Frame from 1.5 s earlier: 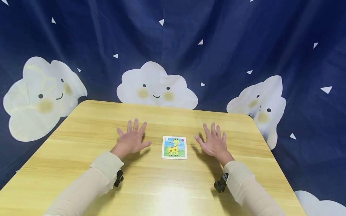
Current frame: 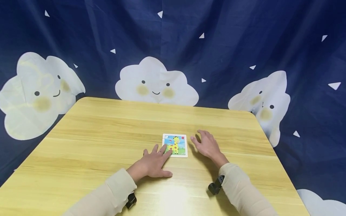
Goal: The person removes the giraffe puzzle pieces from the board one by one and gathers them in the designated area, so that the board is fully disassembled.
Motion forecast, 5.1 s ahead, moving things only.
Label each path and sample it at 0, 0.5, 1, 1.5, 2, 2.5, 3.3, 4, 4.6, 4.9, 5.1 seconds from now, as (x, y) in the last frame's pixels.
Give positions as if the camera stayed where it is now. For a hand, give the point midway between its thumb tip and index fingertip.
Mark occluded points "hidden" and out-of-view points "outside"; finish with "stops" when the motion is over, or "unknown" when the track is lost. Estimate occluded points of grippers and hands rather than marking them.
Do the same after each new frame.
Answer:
right hand: (194, 134) (185, 136) (174, 138) (168, 139) stops

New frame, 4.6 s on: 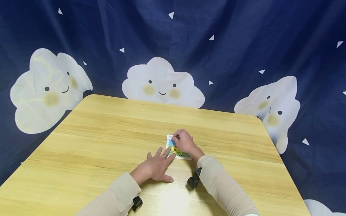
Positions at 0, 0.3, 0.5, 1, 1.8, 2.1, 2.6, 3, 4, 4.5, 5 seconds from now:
blue puzzle piece with white cloud: (171, 139) (171, 139) (171, 139) (172, 139) (173, 138) (177, 137) (188, 139) (196, 141) (202, 142) stops
right hand: (171, 138) (171, 138) (171, 138) (171, 137) (171, 138) (175, 136) (185, 137) (194, 139) (201, 141) stops

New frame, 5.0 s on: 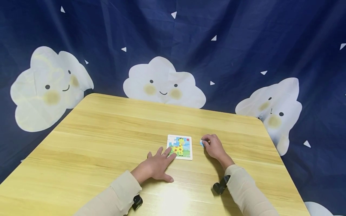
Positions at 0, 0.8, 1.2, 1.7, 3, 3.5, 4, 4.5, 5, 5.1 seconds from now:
right hand: (202, 141) (195, 137) (188, 138) (179, 139) (173, 142) (173, 141) (174, 140) stops

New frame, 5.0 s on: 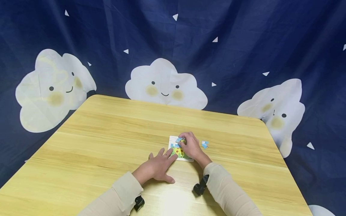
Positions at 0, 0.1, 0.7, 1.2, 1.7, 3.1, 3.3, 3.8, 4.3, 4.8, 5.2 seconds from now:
giraffe head puzzle piece: (181, 140) (181, 140) (187, 140) (201, 140) (212, 142) (215, 146) stops
right hand: (177, 141) (178, 141) (184, 140) (198, 140) (210, 141) (213, 144) (213, 145) (209, 141) (198, 141) (188, 144) (185, 145)

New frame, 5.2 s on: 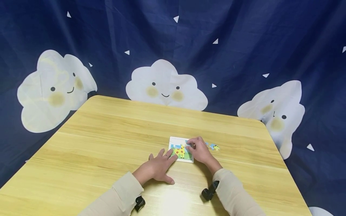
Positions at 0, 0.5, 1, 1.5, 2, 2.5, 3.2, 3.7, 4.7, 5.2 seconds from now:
blue puzzle piece with red sun: (188, 143) (188, 144) (188, 144) (189, 144) (189, 144) (190, 143) (191, 142) (202, 143) (222, 149) (226, 149)
right hand: (186, 146) (184, 147) (184, 147) (184, 147) (184, 145) (186, 143) (189, 142) (200, 142) (221, 148) (225, 149)

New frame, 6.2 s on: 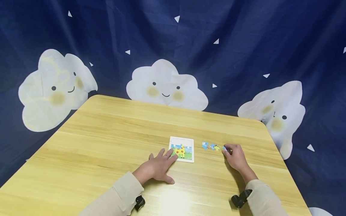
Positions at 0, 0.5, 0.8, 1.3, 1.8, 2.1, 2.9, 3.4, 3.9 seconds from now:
right hand: (224, 149) (220, 146) (211, 142) (196, 141) (184, 143) (180, 145) (175, 148) stops

